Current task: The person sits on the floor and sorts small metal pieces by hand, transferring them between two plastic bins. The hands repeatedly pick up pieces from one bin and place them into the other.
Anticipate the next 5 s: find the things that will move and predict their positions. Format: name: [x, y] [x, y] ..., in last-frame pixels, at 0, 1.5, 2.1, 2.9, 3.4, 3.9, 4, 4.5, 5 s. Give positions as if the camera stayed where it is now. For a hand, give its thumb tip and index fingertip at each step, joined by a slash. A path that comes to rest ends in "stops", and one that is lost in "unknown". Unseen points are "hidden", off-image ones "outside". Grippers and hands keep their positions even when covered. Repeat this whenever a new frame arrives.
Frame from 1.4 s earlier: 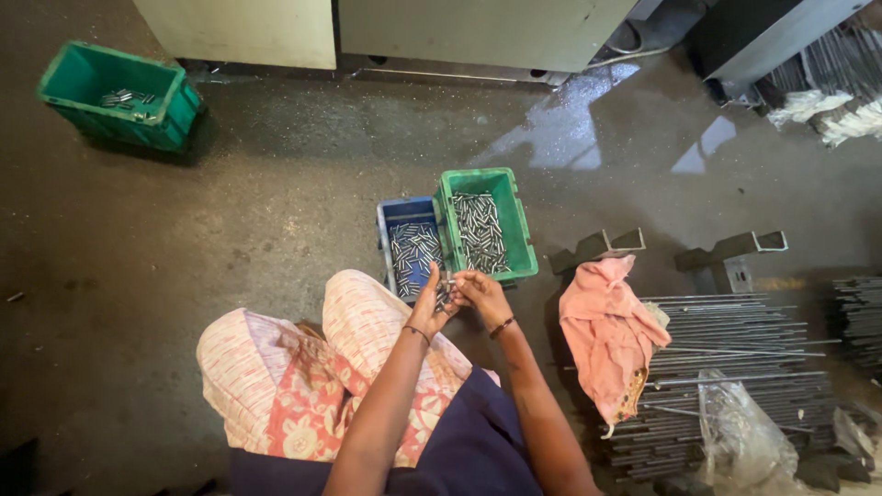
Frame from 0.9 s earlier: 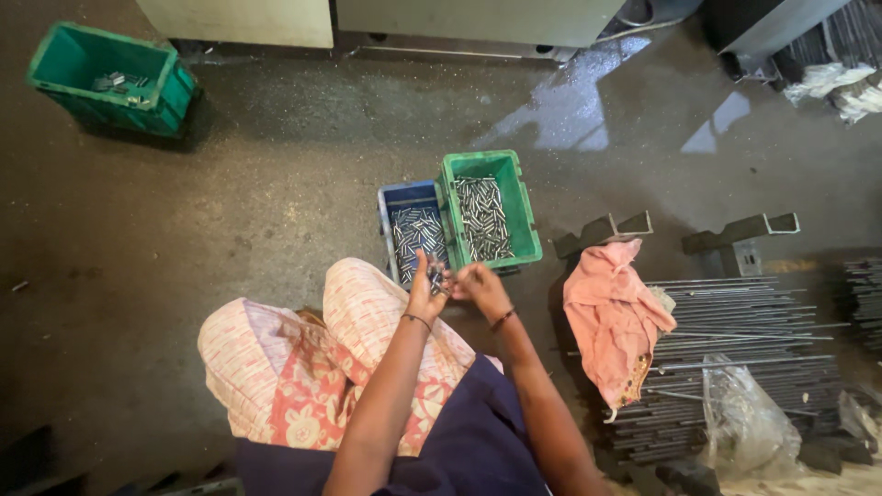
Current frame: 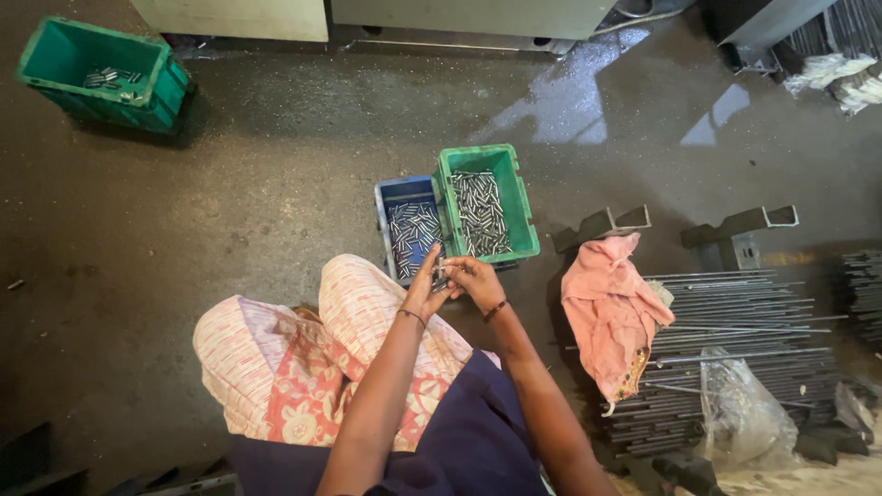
right hand: [441, 262]/[436, 255] [440, 269]/[444, 265] [440, 267]/[439, 262] [438, 280]/[444, 282] [441, 270]/[434, 260] [447, 262]/[449, 265] [433, 273]/[445, 271] [435, 276]/[448, 261] [438, 266]/[435, 259]

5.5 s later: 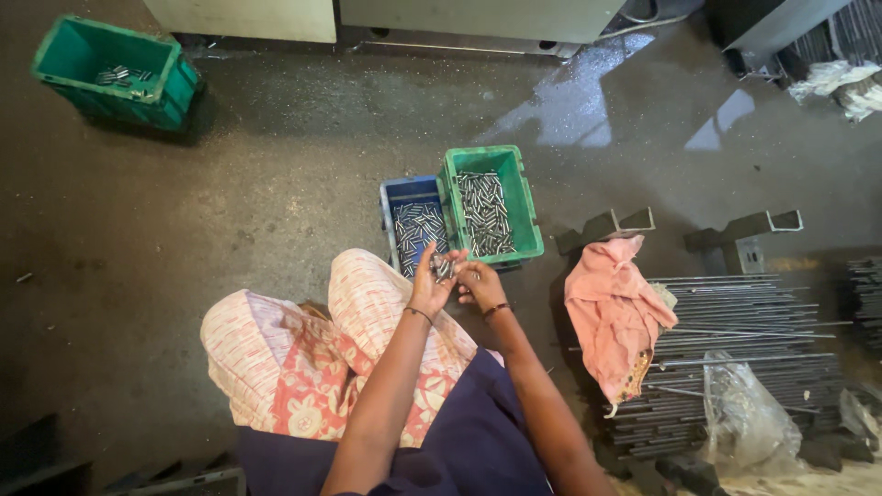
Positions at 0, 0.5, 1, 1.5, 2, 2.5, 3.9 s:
left hand: [431, 228]/[459, 242] [435, 233]/[461, 245] [447, 238]/[465, 249] [430, 229]/[455, 240] [433, 232]/[453, 244] [438, 233]/[453, 246] [430, 231]/[454, 242]

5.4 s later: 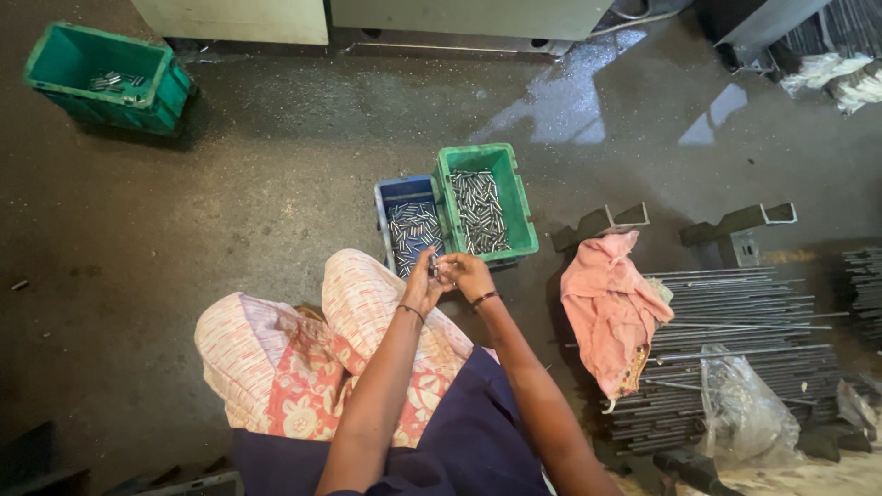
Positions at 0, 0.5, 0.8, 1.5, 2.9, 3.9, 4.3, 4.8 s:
handful of small metal pins: [433, 266] [435, 268] [435, 268] [439, 267] [435, 265] [415, 266] [425, 262] [443, 268]
left hand: [433, 235]/[448, 249] [439, 235]/[449, 250] [439, 236]/[452, 251] [442, 236]/[453, 248] [416, 225]/[445, 246] [396, 237]/[412, 249] [404, 240]/[418, 254] [427, 241]/[438, 261]
right hand: [434, 259]/[430, 253] [435, 259]/[433, 254] [434, 258]/[432, 253] [429, 260]/[431, 260] [445, 251]/[438, 243] [436, 248]/[428, 249] [450, 206]/[464, 184] [457, 243]/[466, 205]

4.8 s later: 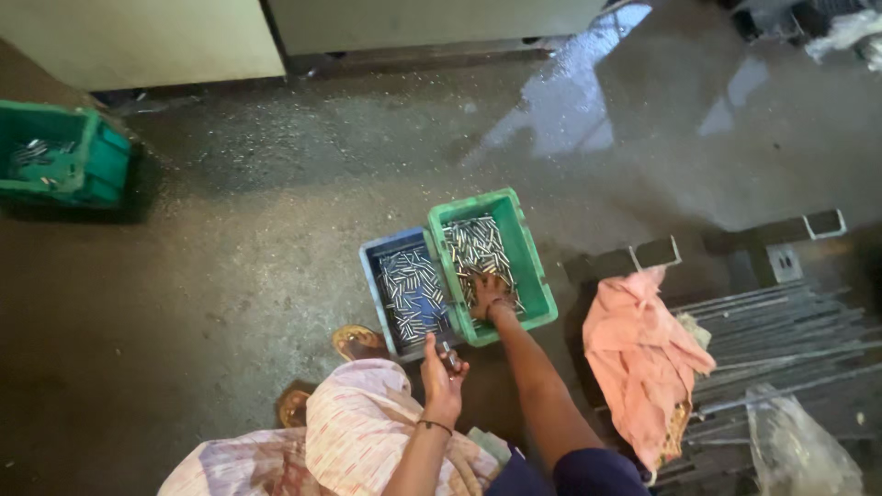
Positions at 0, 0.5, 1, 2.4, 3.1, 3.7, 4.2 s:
handful of small metal pins: hidden [483, 288] [507, 276] [493, 341] [432, 375] [458, 397] [462, 403]
left hand: [428, 326]/[442, 350] [429, 327]/[443, 350] [428, 322]/[443, 343] [415, 335]/[440, 323] [405, 340]/[428, 343] [459, 349]/[482, 375] [471, 361]/[484, 380]
right hand: [461, 314]/[467, 264] [456, 305]/[459, 279] [520, 244]/[504, 240] [519, 304]/[503, 310] [471, 354]/[450, 340] [478, 363]/[471, 351] [474, 372]/[468, 363]

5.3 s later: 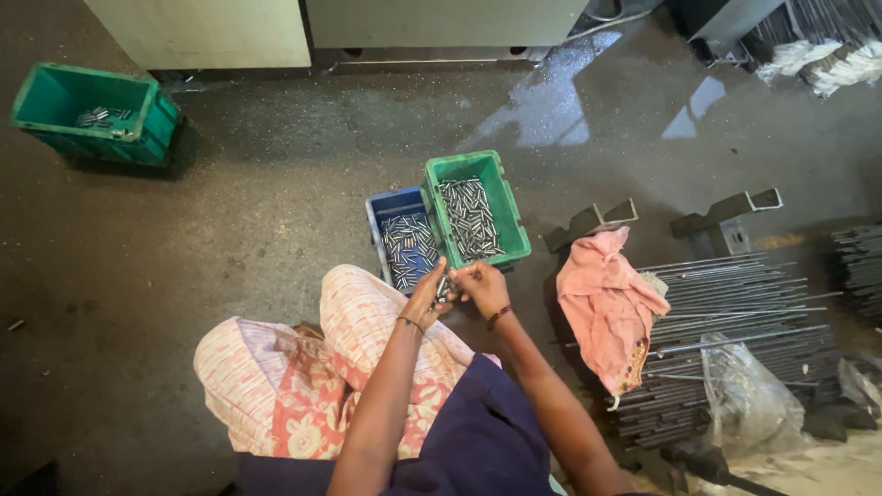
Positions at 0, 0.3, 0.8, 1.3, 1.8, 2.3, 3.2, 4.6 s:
left hand: [446, 249]/[460, 269] [429, 244]/[450, 258] [430, 244]/[454, 259] [447, 251]/[462, 275] [455, 256]/[468, 277] [437, 247]/[452, 267] stops
right hand: [449, 269]/[453, 272] [449, 279]/[446, 266] [450, 274]/[438, 260] [455, 270]/[449, 266] [463, 270]/[454, 270] [464, 266]/[454, 270] [461, 268]/[454, 267] [476, 259]/[470, 262]

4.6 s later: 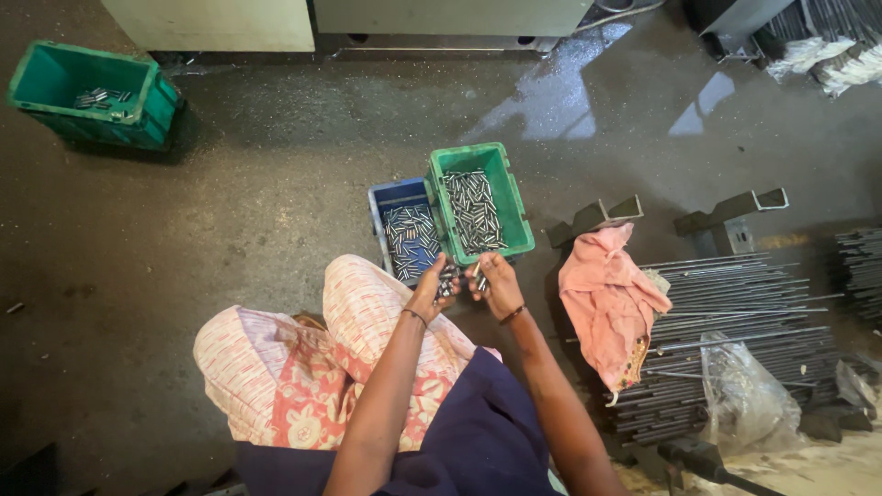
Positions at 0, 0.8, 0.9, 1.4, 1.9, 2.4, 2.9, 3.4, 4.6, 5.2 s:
handful of small metal pins: [446, 281] [452, 289] [452, 286] [439, 281] [447, 282] [453, 284] [457, 281] [457, 281] [426, 270] [432, 269]
left hand: [445, 242]/[461, 262] [461, 249]/[473, 275] [456, 245]/[467, 269] [432, 238]/[452, 260] [446, 240]/[458, 266] [454, 245]/[468, 273] [460, 248]/[469, 269] [460, 249]/[470, 268] [403, 231]/[430, 241] [415, 231]/[441, 238]
right hand: [480, 253]/[474, 256] [462, 268]/[460, 268] [473, 261]/[464, 266] [438, 287]/[443, 277] [471, 255]/[465, 262] [462, 265]/[456, 262] [461, 269]/[458, 264] [459, 268]/[459, 266] [454, 231]/[451, 220] [439, 262]/[444, 257]

